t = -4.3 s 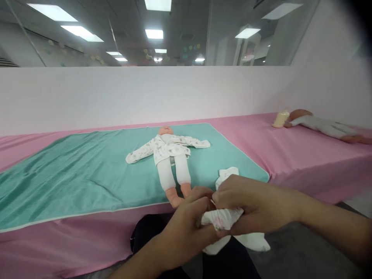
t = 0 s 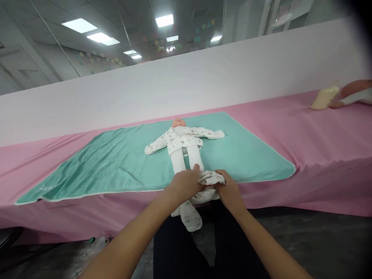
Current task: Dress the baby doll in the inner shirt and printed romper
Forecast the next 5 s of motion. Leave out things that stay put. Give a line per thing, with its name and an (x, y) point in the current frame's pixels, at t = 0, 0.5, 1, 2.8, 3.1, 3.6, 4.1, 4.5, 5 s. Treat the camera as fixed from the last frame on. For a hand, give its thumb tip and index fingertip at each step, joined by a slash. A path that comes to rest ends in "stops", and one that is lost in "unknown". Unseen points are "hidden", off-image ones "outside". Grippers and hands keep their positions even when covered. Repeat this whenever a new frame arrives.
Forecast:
white printed baby pants: (199, 195) (199, 191) (193, 181) (233, 191) (225, 181) (199, 175) (197, 174) (185, 170) (184, 167)
left hand: (204, 186)/(198, 176) (208, 182)/(198, 165) (190, 163)/(194, 155) (230, 179)/(255, 176) (227, 195)/(233, 182) (188, 165)/(184, 164) (191, 160)/(188, 154) (175, 144)/(181, 144) (176, 145)/(182, 144)
right hand: (214, 180)/(211, 176) (207, 172)/(205, 168) (207, 158)/(203, 157) (216, 161)/(215, 160) (215, 161)/(214, 160) (218, 164)/(207, 152) (192, 158)/(196, 158) (188, 162)/(186, 162) (192, 157)/(181, 158)

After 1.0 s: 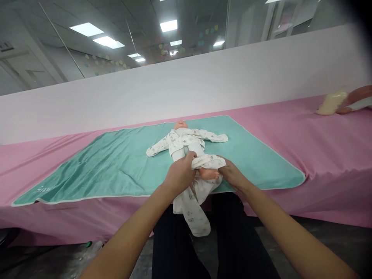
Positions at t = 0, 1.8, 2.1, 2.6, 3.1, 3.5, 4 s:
white printed baby pants: (196, 188) (241, 201) (231, 189) (204, 181) (202, 180) (188, 175) (188, 173)
left hand: (194, 168)/(198, 160) (239, 189)/(268, 186) (234, 205)/(240, 191) (192, 170)/(188, 169) (196, 165)/(191, 159) (179, 147)/(184, 147) (180, 149)/(186, 148)
right hand: (212, 164)/(208, 162) (221, 167)/(219, 165) (220, 166)/(218, 165) (224, 170)/(212, 157) (196, 163)/(200, 163) (192, 167)/(189, 167) (196, 162)/(184, 162)

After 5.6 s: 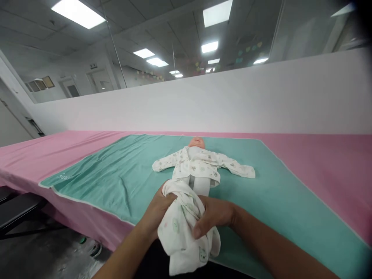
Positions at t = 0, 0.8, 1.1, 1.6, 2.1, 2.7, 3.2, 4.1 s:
white printed baby pants: (185, 226) (181, 212) (177, 212) (179, 212) (186, 215) (180, 260) (189, 250) (188, 244)
baby doll with white body: (198, 177) (192, 176) (192, 177) (192, 178) (192, 179) (191, 183) (192, 183) (187, 183)
left hand: (183, 195)/(185, 189) (167, 195)/(183, 189) (167, 191)/(178, 188) (177, 222)/(170, 189) (178, 219)/(177, 188) (171, 256)/(170, 232) (178, 246)/(172, 220) (169, 229)/(168, 216)
right hand: (197, 240)/(179, 224) (189, 226)/(171, 194) (191, 250)/(169, 209) (182, 227)/(175, 215) (187, 250)/(172, 219) (175, 234)/(169, 225) (179, 231)/(182, 225) (171, 220)/(173, 217)

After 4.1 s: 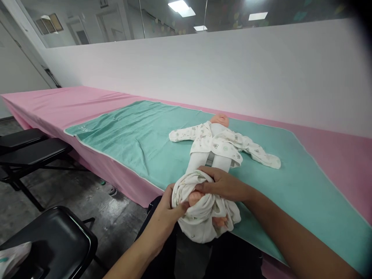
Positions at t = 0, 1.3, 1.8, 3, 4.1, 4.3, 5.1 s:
white printed baby pants: (203, 209) (202, 195) (202, 195) (198, 196) (202, 199) (203, 204) (210, 177)
left hand: (192, 195)/(187, 182) (197, 140)/(196, 142) (181, 149)/(183, 146) (188, 170)/(193, 170) (192, 177)/(182, 177) (187, 181)/(178, 178) (198, 149)/(192, 151)
right hand: (196, 187)/(195, 185) (228, 150)/(230, 155) (292, 191)/(294, 200) (211, 195)/(214, 200) (220, 185)/(224, 189) (234, 211)/(237, 212) (225, 163)/(228, 164)

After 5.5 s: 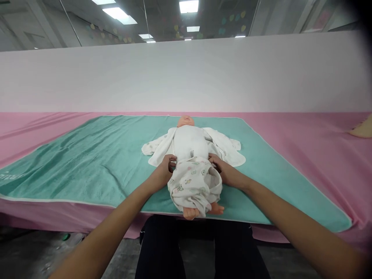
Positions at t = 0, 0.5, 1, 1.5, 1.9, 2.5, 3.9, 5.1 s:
white printed baby pants: (195, 184) (198, 181) (202, 179) (200, 173) (200, 174) (199, 171) (197, 169) (192, 162)
left hand: (181, 173)/(178, 159) (171, 165)/(174, 159) (184, 155)/(183, 155) (180, 142)/(178, 143) (178, 144)/(178, 146) (176, 143)/(174, 144) (176, 144)/(176, 146) (182, 141)/(184, 139)
right hand: (208, 177)/(208, 169) (226, 157)/(225, 155) (209, 151)/(206, 155) (206, 134)/(207, 140) (214, 149)/(212, 148) (210, 139)/(212, 140) (204, 139)/(208, 144) (207, 137)/(200, 139)

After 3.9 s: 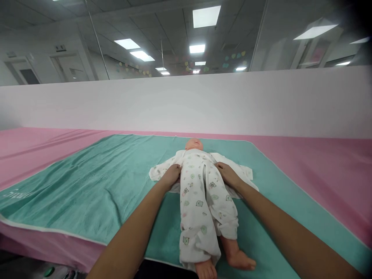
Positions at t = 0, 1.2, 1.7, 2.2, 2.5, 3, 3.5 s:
white printed baby pants: (205, 201) (200, 193) (200, 196) (200, 197) (200, 199) (203, 197) (201, 194)
left hand: (183, 170)/(182, 173) (190, 169)/(191, 166) (187, 169)/(185, 167) (181, 165)/(185, 162) (181, 162)/(183, 165) (181, 161)/(183, 161) (182, 153)/(181, 156)
right hand: (213, 166)/(217, 172) (216, 166)/(208, 166) (215, 168)/(221, 171) (217, 164)/(211, 162) (211, 158)/(209, 160) (208, 154)/(208, 158) (204, 150)/(208, 153)

